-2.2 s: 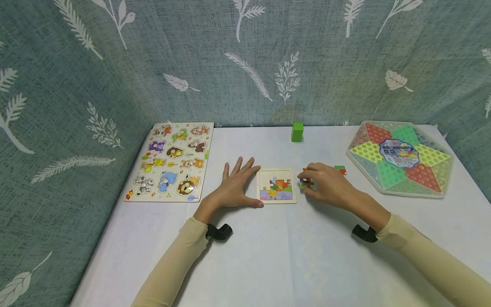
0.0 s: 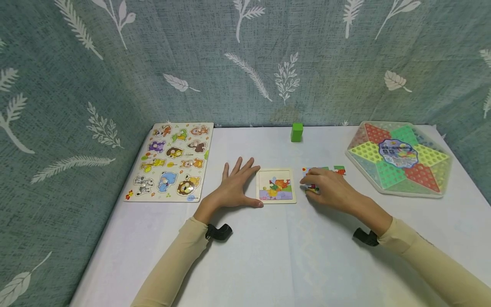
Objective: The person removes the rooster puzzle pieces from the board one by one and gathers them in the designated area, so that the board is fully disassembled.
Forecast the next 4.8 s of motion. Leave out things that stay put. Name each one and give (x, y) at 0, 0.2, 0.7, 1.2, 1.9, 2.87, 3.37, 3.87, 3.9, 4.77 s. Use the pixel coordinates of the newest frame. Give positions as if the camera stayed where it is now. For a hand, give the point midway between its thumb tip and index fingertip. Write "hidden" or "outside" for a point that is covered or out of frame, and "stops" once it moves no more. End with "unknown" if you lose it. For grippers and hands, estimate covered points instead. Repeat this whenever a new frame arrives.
right hand: (296, 189) (292, 188) (283, 186) (274, 186) (267, 186) stops

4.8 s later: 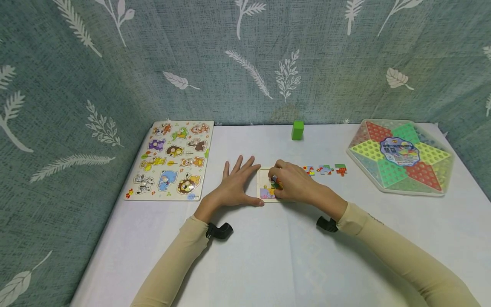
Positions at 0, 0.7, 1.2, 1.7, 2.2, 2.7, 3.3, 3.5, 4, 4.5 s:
multicolored jigsaw piece with green feathers: (275, 182) (274, 182) (275, 180) (280, 181) (291, 182) (305, 183) (316, 182) (320, 181) (329, 180) (330, 184)
right hand: (266, 184) (265, 183) (266, 182) (271, 182) (281, 183) (294, 182) (305, 182) (309, 182) (317, 181) (320, 184)

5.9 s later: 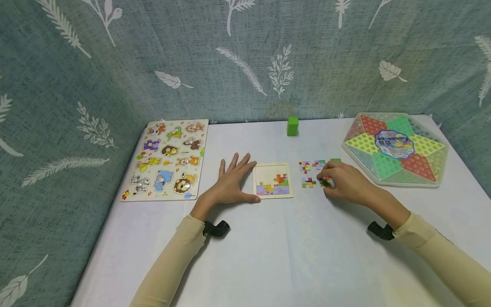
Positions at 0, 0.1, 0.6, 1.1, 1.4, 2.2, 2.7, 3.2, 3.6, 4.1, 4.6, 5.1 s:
right hand: (314, 183) (314, 184) (315, 184) (314, 184) (312, 182) (295, 176) (286, 177) (276, 180) (272, 182) stops

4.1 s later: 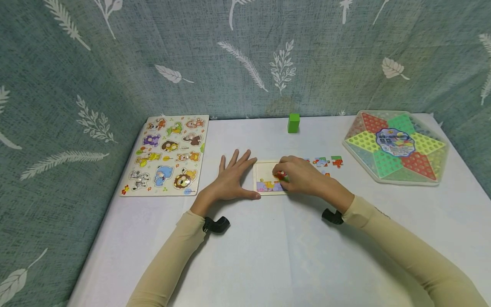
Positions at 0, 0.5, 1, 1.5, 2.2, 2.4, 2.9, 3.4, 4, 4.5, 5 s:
orange-red and green jigsaw edge piece: (282, 177) (281, 177) (281, 177) (283, 176) (299, 175) (307, 176) (321, 172) (333, 172) (348, 172) (344, 176) (341, 177)
right hand: (271, 180) (271, 181) (271, 181) (271, 180) (287, 178) (293, 178) (308, 175) (320, 174) (334, 176) (332, 179) (330, 181)

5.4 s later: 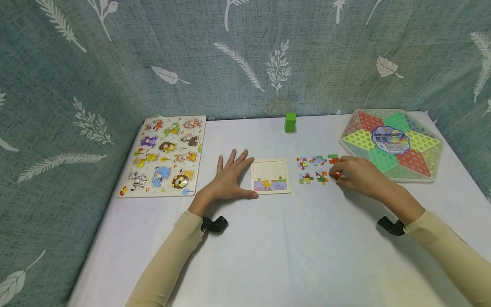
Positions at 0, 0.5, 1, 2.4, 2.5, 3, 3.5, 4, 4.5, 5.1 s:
purple jigsaw corner piece: (259, 186) (259, 186) (259, 186) (259, 186) (259, 186) (258, 185) (258, 185) (258, 184) (263, 181) (295, 185)
right hand: (326, 178) (314, 175) (292, 176) (255, 180) (254, 180) (254, 184) (254, 184) (251, 186) (254, 182) (284, 186)

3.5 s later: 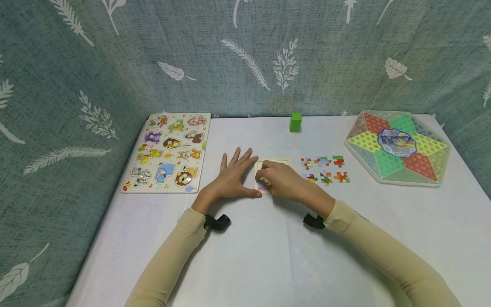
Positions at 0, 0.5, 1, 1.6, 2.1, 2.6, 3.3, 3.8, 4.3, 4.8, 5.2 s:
purple jigsaw corner piece: (262, 184) (262, 183) (268, 181) (299, 185) (311, 190) (312, 195) (311, 196) hidden hidden hidden hidden
right hand: (258, 183) (255, 185) (259, 181) (289, 186) (302, 191) (303, 195) (301, 195) (283, 188) (268, 185) stops

